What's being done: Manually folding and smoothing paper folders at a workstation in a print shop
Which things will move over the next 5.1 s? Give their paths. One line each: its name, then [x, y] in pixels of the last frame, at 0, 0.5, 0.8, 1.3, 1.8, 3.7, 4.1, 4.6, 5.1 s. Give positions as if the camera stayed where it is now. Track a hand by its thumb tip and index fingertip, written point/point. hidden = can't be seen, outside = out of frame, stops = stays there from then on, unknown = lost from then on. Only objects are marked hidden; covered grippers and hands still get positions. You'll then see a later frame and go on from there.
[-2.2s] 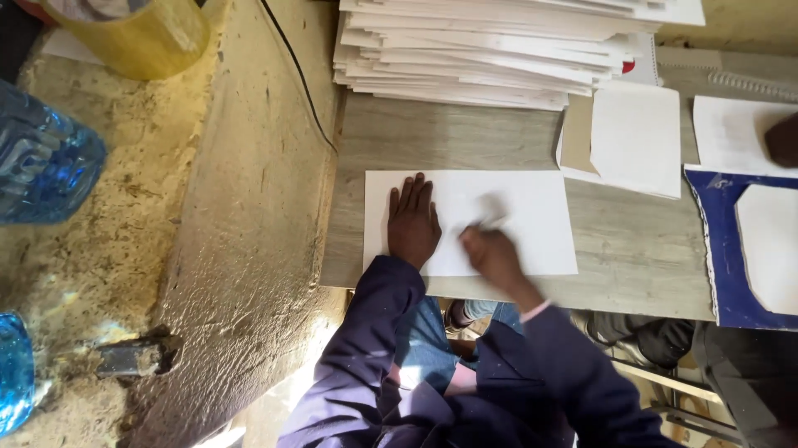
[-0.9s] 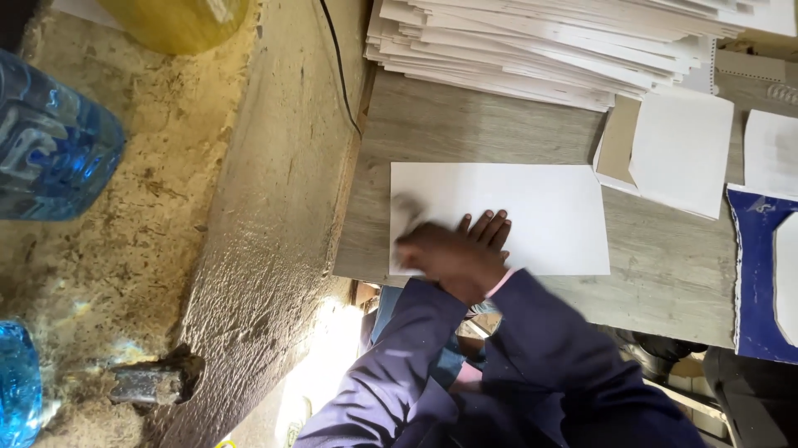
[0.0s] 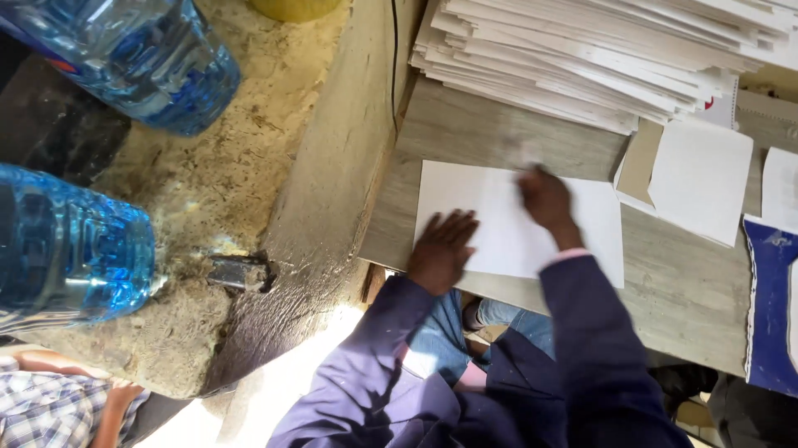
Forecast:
crumpled white cloth: [524, 158] [460, 231] [601, 207] [631, 198] [598, 196] [438, 229] [439, 234] [440, 232] [458, 195]
white paper-covered folder: [519, 223] [519, 223] [519, 223] [519, 223] [519, 223] outside outside stops
white folder with brown cardboard panels: [686, 175] [686, 175] [686, 175] [686, 175] [686, 175] [686, 175] [686, 175] [691, 176] [683, 199]
left hand: [474, 248]/[479, 222] [443, 209]/[445, 192] [450, 217]/[446, 193] [453, 215]/[449, 189] [449, 215]/[451, 191] [415, 233]/[415, 208] [413, 230]/[422, 207] [415, 231]/[420, 211] [453, 188]/[446, 177]
right hand: [516, 185]/[521, 184] [424, 265]/[429, 267] [576, 226]/[587, 231] [602, 205]/[614, 211] [576, 208]/[584, 217] outside [552, 154]/[552, 150] [719, 198]/[756, 218] [699, 245]/[696, 251]

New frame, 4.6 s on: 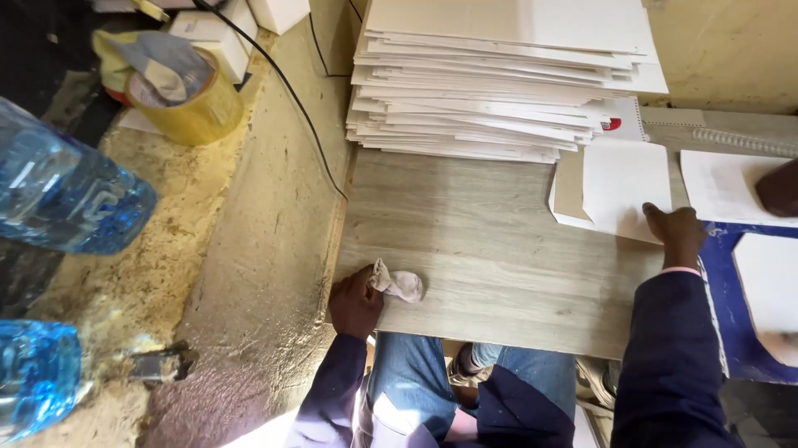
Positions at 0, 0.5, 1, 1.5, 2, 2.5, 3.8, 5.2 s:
crumpled white cloth: [398, 283] [403, 246] [476, 199] stops
white folder with brown cardboard panels: [611, 189] [613, 213] [562, 318] [475, 335] [518, 320] [488, 321] [477, 293] [476, 291]
left hand: [372, 286]/[372, 267] [392, 242]/[385, 233] [471, 351]/[447, 359] [430, 349]/[436, 322] [413, 321]/[416, 285] [404, 254]/[398, 243] [467, 263]/[471, 250] [431, 249]/[429, 237]
right hand: [640, 204]/[680, 215] [637, 250]/[637, 255] [615, 337]/[606, 332] [538, 326]/[520, 313] [621, 295]/[557, 284] [573, 276]/[568, 270] [477, 262]/[480, 250] [507, 257]/[540, 237]

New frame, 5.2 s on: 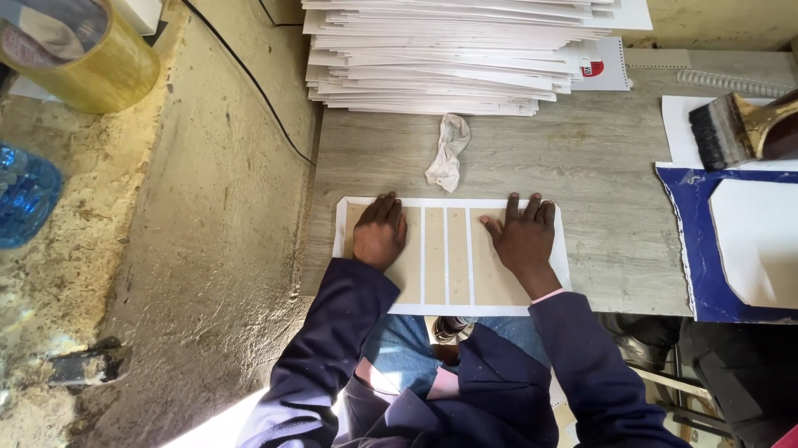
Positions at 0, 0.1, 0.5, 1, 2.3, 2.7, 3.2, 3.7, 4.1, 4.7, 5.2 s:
crumpled white cloth: [448, 153] [448, 153] [438, 154] [546, 175] [384, 153] stops
white folder with brown cardboard panels: [450, 255] [451, 257] [450, 257] [450, 257] [440, 296] [450, 301] [506, 245] [447, 237] [451, 248] stops
left hand: [403, 215]/[400, 201] [402, 216]/[397, 198] [399, 215]/[393, 201] [395, 215]/[391, 200] [385, 298]/[379, 302] [400, 283]/[395, 275] [405, 288]/[391, 286] [376, 189]/[373, 182] [426, 221]/[428, 210] [442, 217]/[445, 203] [443, 213]/[441, 202]
right hand: [482, 218]/[515, 196] [481, 217]/[514, 199] [436, 188]/[431, 181] [548, 209]/[557, 209] [485, 262]/[500, 257] [390, 253]/[373, 193] [567, 128]/[565, 117] [467, 206]/[487, 185] [444, 215]/[454, 197] [454, 216]/[450, 192] [447, 214]/[468, 189]

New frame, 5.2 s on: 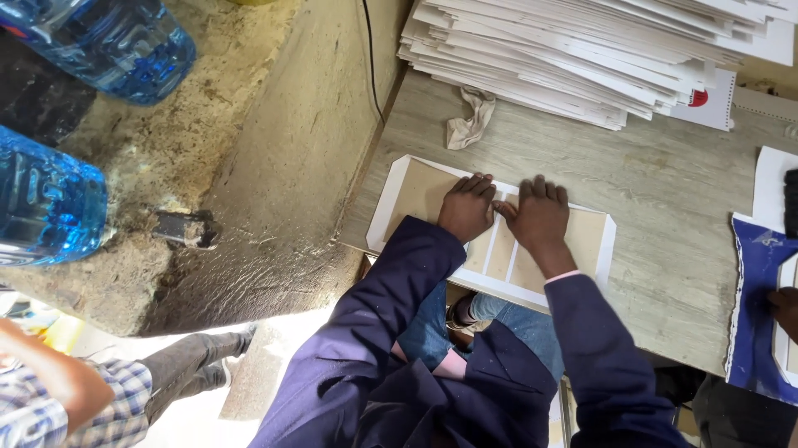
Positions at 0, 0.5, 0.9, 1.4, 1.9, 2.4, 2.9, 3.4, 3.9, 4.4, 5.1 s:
crumpled white cloth: [470, 119] [470, 119] [470, 119] [470, 119] [480, 125] [570, 173] [523, 154] [625, 204] [509, 152] [516, 118] [516, 118]
white folder with brown cardboard panels: [491, 236] [492, 232] [492, 232] [493, 234] [491, 235] [491, 235] [491, 235] [491, 235] [491, 235] [491, 235] [465, 305]
left hand: [494, 199]/[495, 188] [454, 183]/[454, 172] [451, 182]/[453, 174] [451, 183]/[451, 160] [448, 184]/[450, 171] [448, 182]/[450, 172] [445, 184]/[447, 173] [447, 184]/[447, 173] [447, 191]/[444, 188] [439, 317]/[432, 317] [404, 266]/[384, 254]
right hand: [497, 202]/[525, 183] [495, 206]/[524, 197] [507, 210]/[540, 200] [522, 209]/[556, 207] [478, 175]/[478, 170] [527, 203]/[527, 182] [463, 181]/[465, 175] [548, 195]/[553, 190] [439, 159]/[440, 156] [507, 165]/[511, 137] [515, 262]/[510, 258]

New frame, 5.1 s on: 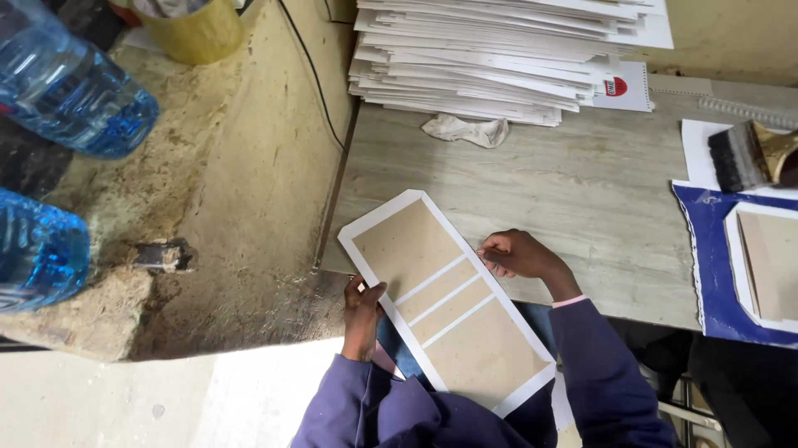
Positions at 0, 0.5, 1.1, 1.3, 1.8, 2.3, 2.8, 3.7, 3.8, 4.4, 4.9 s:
crumpled white cloth: [466, 129] [466, 129] [466, 129] [466, 129] [466, 129] [466, 129] [466, 129] [466, 129] [466, 129] [470, 182] [563, 153]
white folder with brown cardboard panels: [446, 305] [459, 282] [463, 266] [460, 269] [460, 273] [461, 271] [457, 267] [455, 272] stops
left hand: [382, 278]/[364, 271] [394, 188]/[403, 186] [426, 159]/[430, 154] [426, 162]/[428, 156] [418, 170]/[423, 165] [428, 175]/[432, 170] [425, 179]/[429, 174] [434, 196]/[441, 176] [435, 197]/[442, 179] [430, 196]/[438, 187] [406, 189]/[417, 182]
right hand: [485, 257]/[481, 255] [493, 165]/[486, 162] [530, 170]/[529, 168] [534, 175]/[528, 176] [528, 175]/[526, 186] [532, 183]/[526, 188] [452, 190]/[461, 173] [453, 197]/[484, 188] [456, 194]/[480, 190] [479, 192]/[479, 187] [397, 328]/[396, 322]

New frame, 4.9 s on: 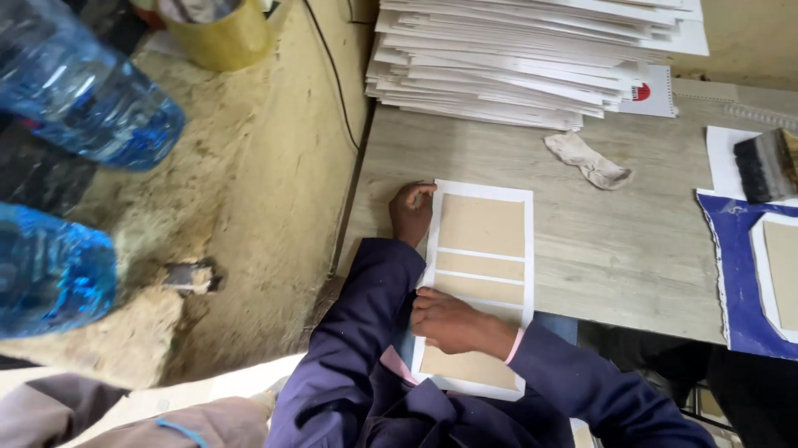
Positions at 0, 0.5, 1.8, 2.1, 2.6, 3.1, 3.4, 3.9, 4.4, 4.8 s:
crumpled white cloth: [587, 162] [587, 162] [587, 162] [587, 162] [587, 162] [587, 162] [587, 162] [587, 162] [587, 162] [501, 158]
white folder with brown cardboard panels: [479, 284] [583, 182] [476, 282] [478, 284] [484, 283] stops
left hand: [426, 195]/[438, 189] [417, 210]/[420, 197] [429, 187]/[429, 180] [430, 190]/[432, 184] [434, 193]/[437, 188] [440, 180]/[444, 176] [448, 199]/[454, 194] [455, 200]/[463, 189] [461, 196]/[465, 182] [465, 196]/[467, 187]
right hand: [418, 338]/[417, 332] [683, 185]/[703, 168] [545, 187]/[536, 189] [545, 185]/[537, 193] [555, 190]/[546, 194] [488, 195]/[496, 178] [459, 199]/[470, 182] [465, 203]/[496, 182] [479, 205]/[507, 197] [512, 170]/[509, 167]

